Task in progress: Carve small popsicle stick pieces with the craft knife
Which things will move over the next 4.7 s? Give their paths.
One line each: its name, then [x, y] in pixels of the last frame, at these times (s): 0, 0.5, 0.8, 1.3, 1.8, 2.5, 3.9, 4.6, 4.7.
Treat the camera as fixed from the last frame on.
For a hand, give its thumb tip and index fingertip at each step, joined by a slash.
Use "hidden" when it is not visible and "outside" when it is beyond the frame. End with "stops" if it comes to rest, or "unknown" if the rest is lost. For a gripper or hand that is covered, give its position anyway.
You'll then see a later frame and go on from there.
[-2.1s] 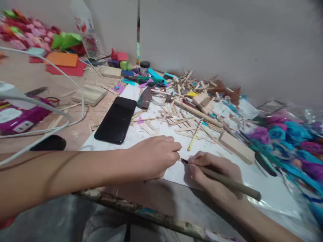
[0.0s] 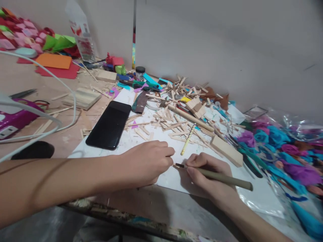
craft knife with olive handle: [215, 176] [215, 170] [207, 172] stops
left hand: [158, 165]/[161, 169] [157, 154]/[159, 162] stops
right hand: [185, 164]/[192, 173] [185, 165]/[185, 164] [179, 166]/[179, 168] stops

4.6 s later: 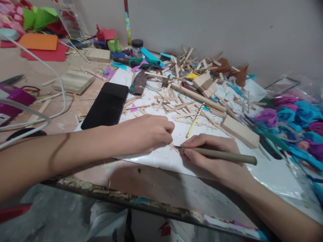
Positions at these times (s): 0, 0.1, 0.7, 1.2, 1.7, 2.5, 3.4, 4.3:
craft knife with olive handle: [216, 154] [216, 155] [216, 154] [227, 149] [228, 146] [223, 149] [224, 152] [224, 153]
small popsicle stick piece: [175, 149] [175, 148] [174, 148] [175, 142] [183, 143] [183, 148] stops
left hand: [161, 138]/[163, 148] [161, 138]/[162, 148] [162, 139]/[161, 148] [168, 142]/[166, 145] [174, 146]/[173, 148] [166, 145]/[172, 145] [169, 146]/[171, 145] [169, 146]/[171, 146]
right hand: [184, 150]/[183, 151] [184, 151]/[182, 152] [184, 151]/[185, 152] [191, 140]/[193, 143] [195, 137]/[194, 136] [193, 144]/[190, 147] [192, 147]/[191, 150] [192, 148]/[193, 151]

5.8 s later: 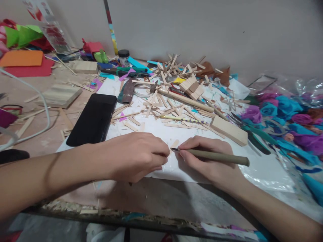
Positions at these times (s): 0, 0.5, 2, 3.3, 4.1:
craft knife with olive handle: [210, 155] [210, 154] [211, 155] [213, 149] [213, 153]
small popsicle stick piece: [174, 145] [174, 145] [174, 146] [176, 152] [175, 152]
left hand: [161, 162]/[162, 167] [161, 162]/[162, 168] [157, 163]/[157, 170] [167, 156]/[170, 154] [162, 155]/[169, 153]
right hand: [182, 151]/[178, 155] [181, 151]/[179, 154] [181, 152]/[180, 155] [184, 144]/[181, 146] [183, 149]/[182, 154]

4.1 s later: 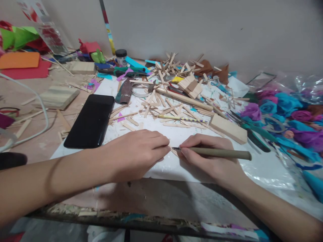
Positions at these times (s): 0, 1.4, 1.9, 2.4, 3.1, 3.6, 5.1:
craft knife with olive handle: [212, 152] [217, 156] [218, 156] [215, 150] [211, 159] [209, 163] [212, 157]
left hand: [161, 155]/[168, 153] [160, 156]/[167, 154] [161, 156]/[166, 155] [158, 154]/[167, 154] [159, 151]/[162, 155] [157, 150]/[159, 156] [156, 152]/[158, 157]
right hand: [182, 148]/[181, 153] [183, 152]/[186, 157] [183, 153]/[189, 159] [184, 144]/[186, 149] [179, 149]/[180, 157] [177, 152]/[181, 162] [180, 150]/[185, 160]

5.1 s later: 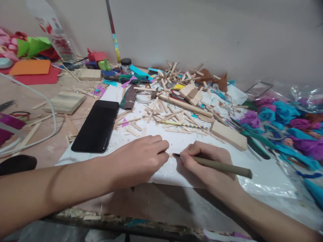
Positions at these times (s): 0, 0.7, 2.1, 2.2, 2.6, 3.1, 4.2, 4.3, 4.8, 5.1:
craft knife with olive handle: [212, 164] [214, 163] [196, 140] [196, 140] [205, 142] [205, 147] [208, 153] stops
left hand: [158, 157]/[160, 162] [157, 161]/[159, 166] [155, 152]/[159, 164] [154, 151]/[158, 164] [156, 155]/[160, 165] [156, 152]/[160, 161] [157, 154]/[157, 163] [156, 153]/[155, 163] [154, 153]/[157, 163] [157, 156]/[155, 164]
right hand: [182, 156]/[186, 166] [180, 155]/[185, 166] [176, 144]/[181, 158] [176, 143]/[181, 158] [178, 145]/[182, 152] [181, 147]/[182, 152] [180, 151]/[184, 152] [182, 151]/[188, 151] [186, 151]/[182, 154] [186, 152]/[183, 156]

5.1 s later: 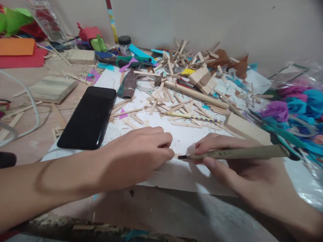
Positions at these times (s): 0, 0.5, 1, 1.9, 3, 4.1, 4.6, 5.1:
craft knife with olive handle: [232, 153] [234, 159] [226, 158] [235, 184] [231, 158] [236, 163] [235, 172] [230, 169]
left hand: [161, 154]/[159, 163] [159, 152]/[161, 163] [158, 152]/[161, 163] [160, 154]/[161, 163] [160, 152]/[161, 161] [156, 153]/[159, 160] [155, 156]/[159, 163] [156, 153]/[160, 162]
right hand: [200, 152]/[196, 157] [198, 157]/[194, 165] [189, 157]/[188, 172] [193, 166]/[187, 173] [195, 150]/[192, 158] [198, 155]/[195, 163] [191, 157]/[190, 171] [192, 159]/[189, 173]

